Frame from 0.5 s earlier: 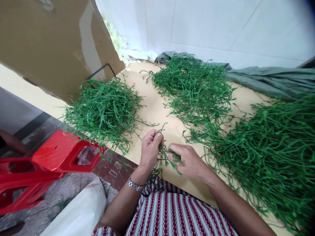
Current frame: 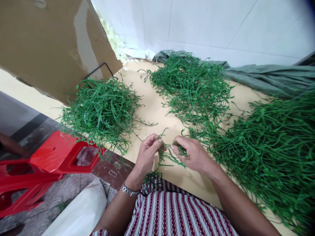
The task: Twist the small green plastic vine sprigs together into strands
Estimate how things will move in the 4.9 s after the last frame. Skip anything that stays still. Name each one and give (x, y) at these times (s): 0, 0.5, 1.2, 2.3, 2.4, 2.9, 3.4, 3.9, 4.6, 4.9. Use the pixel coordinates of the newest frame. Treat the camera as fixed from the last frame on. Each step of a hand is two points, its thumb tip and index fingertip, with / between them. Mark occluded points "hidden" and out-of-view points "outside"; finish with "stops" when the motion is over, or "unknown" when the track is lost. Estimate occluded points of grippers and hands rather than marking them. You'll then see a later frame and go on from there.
tangled green plastic vine sprig: (161, 153) (159, 152) (163, 158) (161, 161) (160, 161) (162, 156) (162, 158) (163, 159) (167, 154) (166, 163)
small bunch of green plastic sprigs: (181, 150) (178, 148) (178, 152) (176, 161) (180, 164) (184, 142) (180, 148) (177, 151) (187, 146) (189, 151)
left hand: (163, 140)/(162, 145) (161, 136)/(162, 142) (170, 151)/(168, 152) (164, 157)/(162, 161) (166, 162)/(161, 165) (168, 148)/(166, 149) (168, 147)/(168, 145) (165, 143)/(163, 146) (171, 140)/(171, 143) (180, 155)/(174, 163)
right hand: (176, 149)/(177, 151) (173, 147)/(175, 150) (172, 154)/(173, 157) (178, 160)/(174, 161) (178, 164)/(179, 165) (173, 140)/(173, 147) (168, 149)/(169, 155) (166, 149)/(170, 158) (174, 146)/(178, 155) (175, 156)/(184, 162)

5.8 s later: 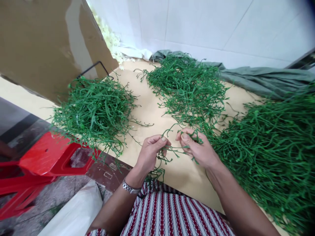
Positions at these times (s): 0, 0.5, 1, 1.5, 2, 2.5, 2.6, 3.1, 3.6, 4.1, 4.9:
tangled green plastic vine sprig: (161, 153) (163, 153) (163, 153) (165, 157) (162, 150) (160, 149) (160, 150) (161, 150) (163, 149) (166, 151) (167, 145)
small bunch of green plastic sprigs: (195, 138) (178, 146) (177, 151) (183, 154) (199, 150) (181, 149) (184, 149) (179, 151) (178, 147) (184, 143) (186, 146)
left hand: (168, 138)/(170, 145) (171, 137)/(171, 143) (171, 138)/(169, 144) (174, 139)/(171, 147) (168, 131)/(169, 137) (166, 131)/(166, 137) (166, 132)/(165, 137) (167, 134)/(166, 140) (168, 134)/(168, 139) (179, 142)/(173, 143) (172, 143)/(172, 146)
right hand: (181, 133)/(178, 142) (169, 149)/(168, 153) (169, 151)/(173, 155) (172, 157)/(181, 164) (184, 149)/(192, 156) (171, 151)/(179, 152) (172, 149)/(180, 153) (172, 153)/(179, 153) (166, 150)/(165, 140) (175, 145)/(176, 137) (177, 143)/(174, 144)

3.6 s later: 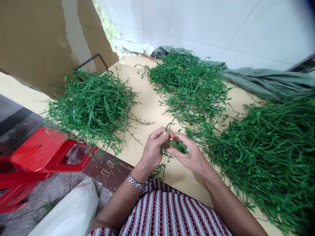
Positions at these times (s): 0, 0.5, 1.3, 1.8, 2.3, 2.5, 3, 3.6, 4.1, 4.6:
tangled green plastic vine sprig: (164, 148) (168, 150) (168, 144) (172, 146) (173, 157) (174, 159) (171, 152) (167, 152) (165, 149) (163, 153)
small bunch of green plastic sprigs: (179, 146) (186, 143) (188, 145) (188, 149) (197, 150) (198, 154) (201, 145) (192, 144) (177, 152) (181, 148)
left hand: (170, 133)/(170, 138) (181, 141)/(175, 142) (174, 142)/(173, 145) (178, 143)/(178, 147) (182, 155)/(178, 160) (184, 156)/(180, 162) (179, 146)/(180, 150) (171, 135)/(179, 134) (171, 133)/(179, 128) (166, 130)/(175, 135)
right hand: (167, 149)/(166, 139) (177, 144)/(178, 136) (178, 143)/(175, 143) (180, 145)/(178, 145) (184, 148)/(181, 152) (188, 153)/(184, 153) (190, 138)/(188, 144) (181, 141)/(181, 146) (167, 156)/(165, 147) (173, 150)/(170, 150)

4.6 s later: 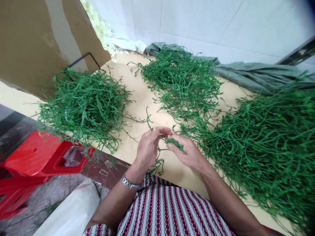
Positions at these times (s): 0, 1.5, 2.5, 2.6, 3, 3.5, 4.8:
tangled green plastic vine sprig: (157, 149) (161, 152) (162, 143) (163, 143) (167, 146) (166, 151) (157, 167)
small bunch of green plastic sprigs: (175, 144) (182, 136) (189, 133) (191, 133) (178, 137) (178, 138) (181, 156)
left hand: (159, 127)/(168, 131) (162, 121)/(165, 122) (162, 140)/(160, 143) (161, 141)/(161, 144) (165, 144)/(171, 146) (168, 142)/(167, 146) (171, 163)/(168, 167)
right hand: (167, 146)/(164, 146) (172, 136)/(170, 136) (175, 135)/(171, 131) (178, 133)/(174, 131) (165, 148)/(164, 137) (172, 142)/(169, 143) (173, 168)/(178, 173)

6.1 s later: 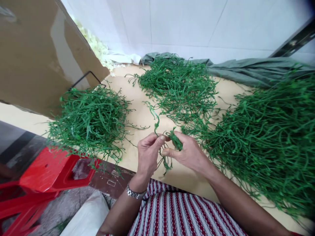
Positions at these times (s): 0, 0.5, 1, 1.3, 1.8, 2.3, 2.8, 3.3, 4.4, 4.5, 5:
tangled green plastic vine sprig: (160, 143) (162, 144) (161, 149) (163, 153) (163, 156) (161, 156) (162, 160) (162, 164) (161, 152) stops
small bunch of green plastic sprigs: (176, 141) (178, 144) (179, 144) (179, 149) (180, 150) (177, 151) (175, 159) (180, 153) (179, 150) (180, 148) (178, 147)
left hand: (165, 137)/(166, 138) (167, 140)/(168, 139) (164, 140)/(165, 144) (166, 141)/(162, 148) (167, 146)/(162, 153) (164, 145)/(160, 153) (164, 147)/(159, 153) (163, 148)/(158, 158) (166, 150)/(164, 144) (170, 153)/(168, 147) (169, 151)/(168, 155)
right hand: (163, 151)/(167, 143) (166, 151)/(167, 149) (165, 151)/(168, 153) (168, 156)/(165, 159) (170, 161)/(171, 163) (167, 160)/(175, 162) (170, 164)/(176, 167) (171, 161)/(175, 166) (170, 155)/(172, 156) (170, 153)/(172, 154) (168, 159)/(171, 155)

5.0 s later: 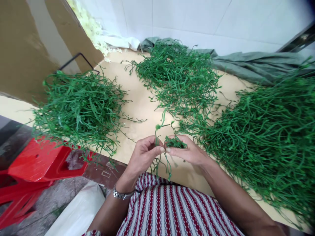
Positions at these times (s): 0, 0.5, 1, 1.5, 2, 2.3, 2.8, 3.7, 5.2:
tangled green plastic vine sprig: (159, 147) (162, 147) (163, 155) (134, 145) (156, 135) (153, 139) (150, 131) (151, 134) (158, 138)
small bunch of green plastic sprigs: (175, 143) (174, 148) (173, 153) (188, 159) (171, 141) (173, 143) (194, 141) (173, 144) (171, 150)
left hand: (166, 147)/(164, 151) (165, 151)/(164, 155) (170, 161)/(167, 164) (149, 138)/(146, 147) (162, 139)/(164, 140) (163, 139)/(164, 145) (158, 130)/(157, 138) (159, 132)/(162, 135) (161, 148)/(160, 151)
right hand: (164, 155)/(167, 151) (165, 155)/(168, 156) (167, 162)/(174, 164) (178, 165)/(176, 167) (162, 142)/(165, 151) (162, 149)/(166, 153) (178, 153)/(179, 158) (162, 147)/(167, 148) (173, 153)/(166, 152)

